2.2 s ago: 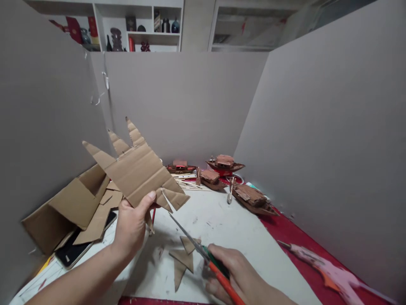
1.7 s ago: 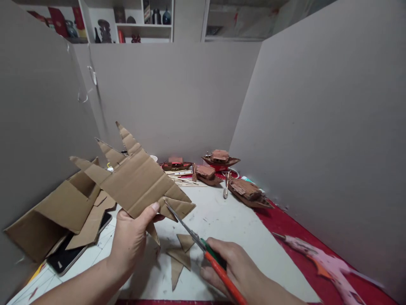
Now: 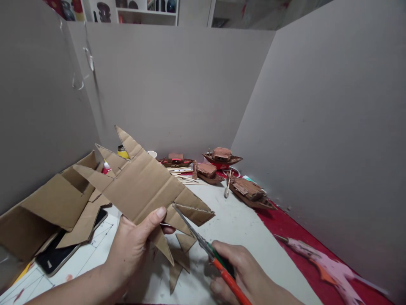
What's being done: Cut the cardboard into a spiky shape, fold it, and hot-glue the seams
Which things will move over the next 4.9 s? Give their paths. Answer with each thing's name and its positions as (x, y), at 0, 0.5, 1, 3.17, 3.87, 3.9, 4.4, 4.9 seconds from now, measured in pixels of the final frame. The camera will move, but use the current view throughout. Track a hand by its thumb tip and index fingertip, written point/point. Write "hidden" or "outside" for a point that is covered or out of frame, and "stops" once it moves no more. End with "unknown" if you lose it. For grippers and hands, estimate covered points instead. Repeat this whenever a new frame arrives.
spiky cardboard cutout: (140, 187) (140, 191) (140, 191) (142, 173) (145, 176) (145, 177) (150, 178) (152, 180)
scissors with orange and green handles: (208, 248) (210, 250) (212, 249) (209, 253) (209, 253) (209, 253) (212, 253) (213, 258)
left hand: (165, 207)/(166, 203) (168, 211)/(162, 196) (170, 214)/(170, 217) (152, 201)/(147, 189) (159, 198)/(156, 197) (158, 199)/(157, 196) (163, 200)/(161, 195) (162, 201)/(161, 194)
right hand: (208, 279)/(221, 275) (207, 278)/(224, 275) (205, 275)/(227, 274) (213, 285)/(228, 289) (221, 282)/(222, 285) (222, 281)/(222, 285) (219, 276)/(232, 287) (214, 286)/(231, 288)

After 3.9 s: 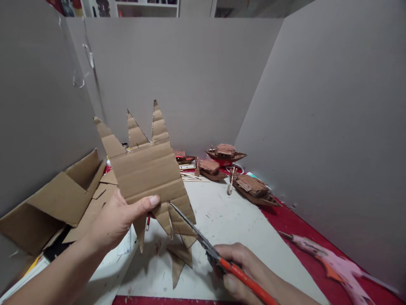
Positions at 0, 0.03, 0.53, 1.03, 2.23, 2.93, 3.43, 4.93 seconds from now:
spiky cardboard cutout: (146, 174) (147, 174) (152, 175) (153, 177) (141, 176) (126, 169) outside (125, 215)
scissors with orange and green handles: (211, 249) (211, 249) (214, 249) (215, 254) (204, 245) (203, 245) (228, 212) (186, 195)
left hand: (160, 195)/(158, 194) (160, 196)/(158, 193) (164, 197)/(162, 192) (163, 198)/(162, 191) (148, 194)/(151, 192) (144, 192)/(140, 187) (167, 271)/(176, 258) (148, 213)/(157, 213)
right hand: (222, 277)/(224, 280) (223, 277)/(224, 280) (221, 272)/(234, 282) (216, 281)/(233, 284) (204, 274)/(222, 272) (204, 273)/(219, 271) (227, 240)/(214, 248) (177, 223)/(184, 226)

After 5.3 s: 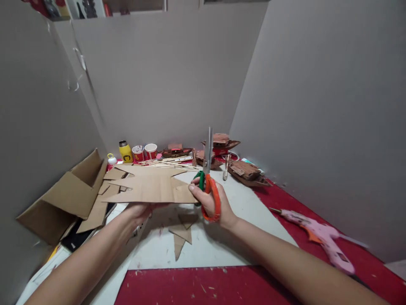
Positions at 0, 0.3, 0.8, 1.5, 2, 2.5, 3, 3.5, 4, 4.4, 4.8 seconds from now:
spiky cardboard cutout: (152, 184) (158, 176) (152, 178) (122, 155) (99, 149) (117, 155) (120, 157) (115, 159) (115, 161) (120, 162) (126, 167)
scissors with orange and green handles: (207, 169) (209, 173) (195, 187) (195, 195) (182, 208) (186, 209) (186, 209) (187, 209) (188, 209) (188, 210) (191, 208)
triangular cardboard scrap: (184, 192) (187, 191) (185, 205) (178, 238) stops
left hand: (162, 187)/(167, 185) (173, 191)/(180, 187) (168, 188)/(166, 184) (134, 166)/(132, 167) (113, 167)/(113, 162) (132, 176)/(131, 157) (135, 177)/(137, 160) (132, 181)/(135, 178) (134, 179)/(135, 184) (136, 183)/(137, 160) (136, 186)/(143, 165)
right hand: (189, 186)/(192, 185) (192, 187)/(197, 185) (184, 202)/(188, 200) (186, 211)/(190, 210) (184, 227)/(193, 224) (185, 229)/(195, 224) (185, 227)/(199, 225) (184, 226)/(205, 224) (185, 226)/(200, 224) (185, 224)/(202, 226) (187, 221)/(199, 219)

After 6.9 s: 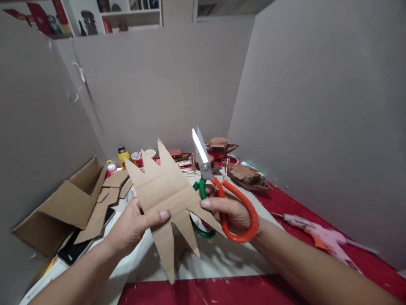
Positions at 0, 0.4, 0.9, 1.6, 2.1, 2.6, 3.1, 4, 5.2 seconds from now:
spiky cardboard cutout: (162, 191) (173, 179) (133, 245) (149, 261) (169, 178) (166, 180) (133, 173) (138, 174) (143, 177)
scissors with orange and green handles: (206, 170) (211, 167) (194, 183) (197, 189) (233, 163) (246, 185) (236, 196) (213, 227) (214, 231)
left hand: (170, 211)/(174, 199) (156, 204)/(157, 175) (135, 208)/(149, 193) (165, 242)/(162, 243) (146, 193)/(145, 191) (165, 195)/(164, 199) (146, 184)/(147, 184) (151, 188)/(153, 195) (156, 191)/(159, 197)
right hand: (201, 202)/(200, 198) (204, 188)/(214, 195) (195, 194)/(197, 213) (189, 217)/(191, 214) (206, 178)/(210, 181) (206, 191)/(209, 191) (221, 213)/(221, 218) (228, 246)/(234, 255) (226, 247)/(225, 261)

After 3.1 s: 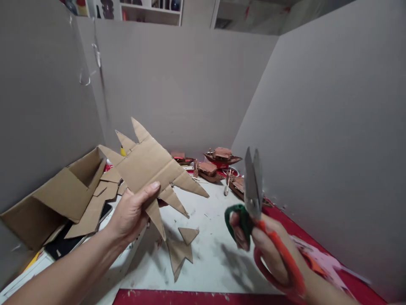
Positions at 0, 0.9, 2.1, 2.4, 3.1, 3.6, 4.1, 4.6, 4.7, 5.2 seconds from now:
spiky cardboard cutout: (147, 169) (154, 171) (158, 175) (157, 177) (158, 177) (157, 178) (159, 180) (161, 181) (161, 181) (164, 182)
scissors with orange and green handles: (254, 209) (228, 239) (226, 242) (227, 244) (229, 246) (230, 245) (232, 249) (235, 251) stops
left hand: (161, 183)/(160, 183) (168, 189)/(168, 196) (171, 192)/(172, 199) (172, 192)/(172, 197) (171, 194)/(171, 206) (173, 195)/(174, 199) (174, 197)/(177, 197) (174, 198)/(176, 190) (175, 199)/(176, 193) (178, 200)/(176, 210)
right hand: (237, 225)/(233, 230) (254, 264)/(248, 271) (245, 263)/(234, 276) (246, 265)/(242, 277) (248, 268)/(247, 279) (243, 266)/(252, 279) (242, 275)/(256, 280) (248, 279)/(260, 282) (250, 280)/(259, 282) (246, 269)/(264, 284)

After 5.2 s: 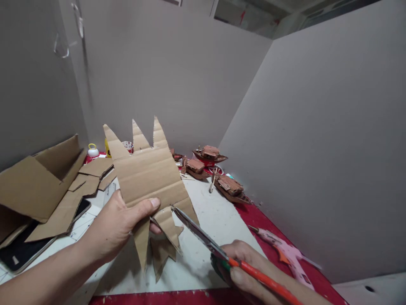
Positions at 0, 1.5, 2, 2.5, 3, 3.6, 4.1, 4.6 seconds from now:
spiky cardboard cutout: (150, 179) (154, 181) (149, 183) (138, 167) (135, 170) (135, 173) (140, 177) (142, 181)
scissors with orange and green handles: (219, 252) hidden hidden (213, 258) (203, 250) (201, 248) (204, 251) (205, 253)
left hand: (164, 200)/(161, 210) (162, 203)/(161, 201) (154, 209)/(154, 189) (154, 193)/(154, 191) (160, 193)/(153, 194) (160, 195)/(157, 189) (161, 197)/(155, 179) (164, 203)/(160, 185)

